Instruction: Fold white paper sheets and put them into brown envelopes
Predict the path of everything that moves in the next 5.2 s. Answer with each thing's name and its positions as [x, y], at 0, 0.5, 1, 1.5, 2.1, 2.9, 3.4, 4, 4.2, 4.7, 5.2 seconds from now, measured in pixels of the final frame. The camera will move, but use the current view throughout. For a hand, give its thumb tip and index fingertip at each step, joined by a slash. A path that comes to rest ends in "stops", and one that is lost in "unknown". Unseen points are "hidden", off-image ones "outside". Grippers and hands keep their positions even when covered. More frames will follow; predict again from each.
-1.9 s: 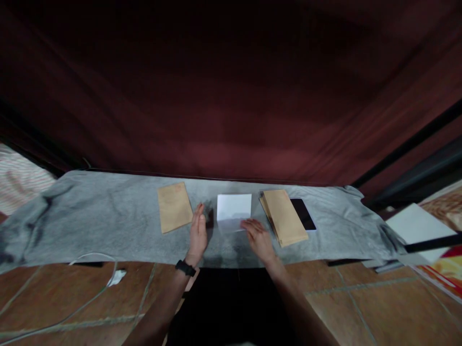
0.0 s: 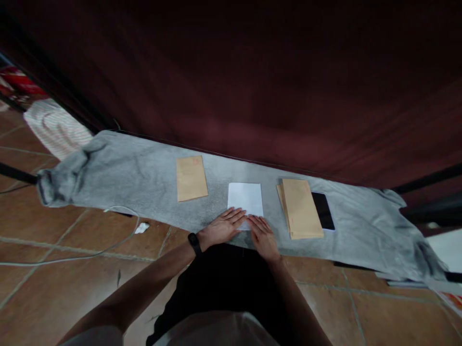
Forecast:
left hand: [242, 232]/[249, 220] [237, 230]/[248, 222] [237, 230]/[247, 223] [237, 230]/[247, 223] [237, 229]/[247, 223] [229, 217]/[232, 213] [229, 202]/[229, 195] [230, 203]/[232, 197] [230, 202]/[232, 197] [232, 204]/[235, 196] [243, 216]/[241, 200]
right hand: [253, 231]/[244, 220] [247, 219]/[242, 209] [251, 204]/[249, 194] [235, 205]/[230, 197] [252, 202]/[248, 193] [262, 225]/[255, 219] [262, 207]/[259, 206] [261, 206]/[260, 200] [260, 206]/[258, 200] [237, 218]/[238, 205] [250, 220]/[253, 206]

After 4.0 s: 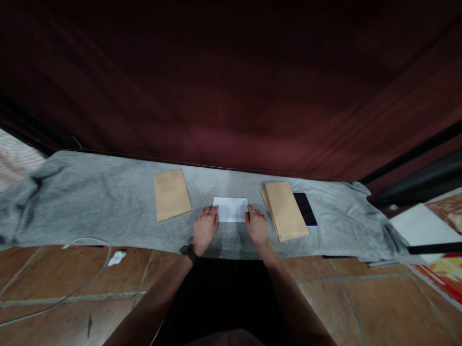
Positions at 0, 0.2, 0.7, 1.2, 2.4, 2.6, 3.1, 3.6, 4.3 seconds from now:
left hand: [216, 215]/[218, 209] [216, 215]/[218, 209] [218, 216]/[221, 207] [231, 227]/[227, 211] [222, 213]/[221, 201] [219, 212]/[218, 199] [231, 217]/[233, 204] [219, 214]/[217, 201] [232, 212]/[231, 200]
right hand: [248, 214]/[247, 208] [246, 214]/[245, 208] [225, 230]/[225, 217] [238, 229]/[240, 215] [241, 213]/[243, 202] [244, 213]/[246, 201] [237, 220]/[239, 207] [242, 222]/[245, 208] [244, 222]/[244, 210]

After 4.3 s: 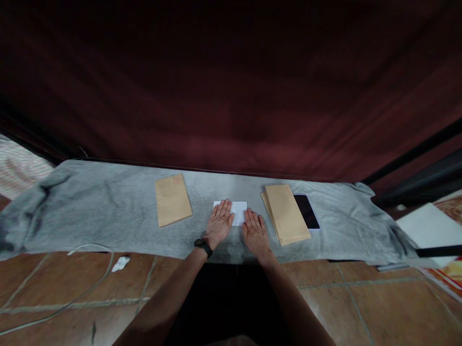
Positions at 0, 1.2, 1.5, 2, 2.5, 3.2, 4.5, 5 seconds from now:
left hand: [232, 216]/[231, 204] [219, 219]/[216, 207] [230, 232]/[231, 217] [225, 237]/[223, 221] [233, 233]/[233, 217] [218, 223]/[217, 212] [215, 223]/[215, 204] [235, 236]/[233, 219]
right hand: [245, 226]/[244, 214] [238, 222]/[242, 208] [236, 226]/[237, 213] [242, 235]/[243, 220] [234, 227]/[232, 215] [241, 223]/[242, 210] [250, 223]/[250, 213] [230, 239]/[227, 224]

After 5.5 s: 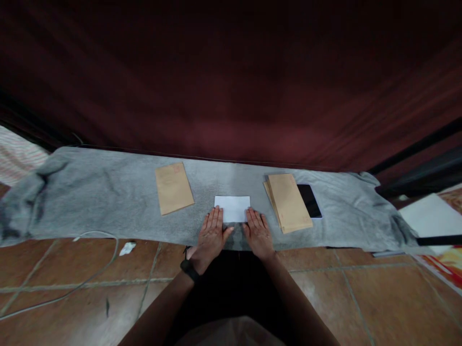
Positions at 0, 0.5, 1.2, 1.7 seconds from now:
left hand: [231, 228]/[223, 210] [230, 226]/[231, 209] [225, 226]/[223, 210] [242, 218]/[244, 203]

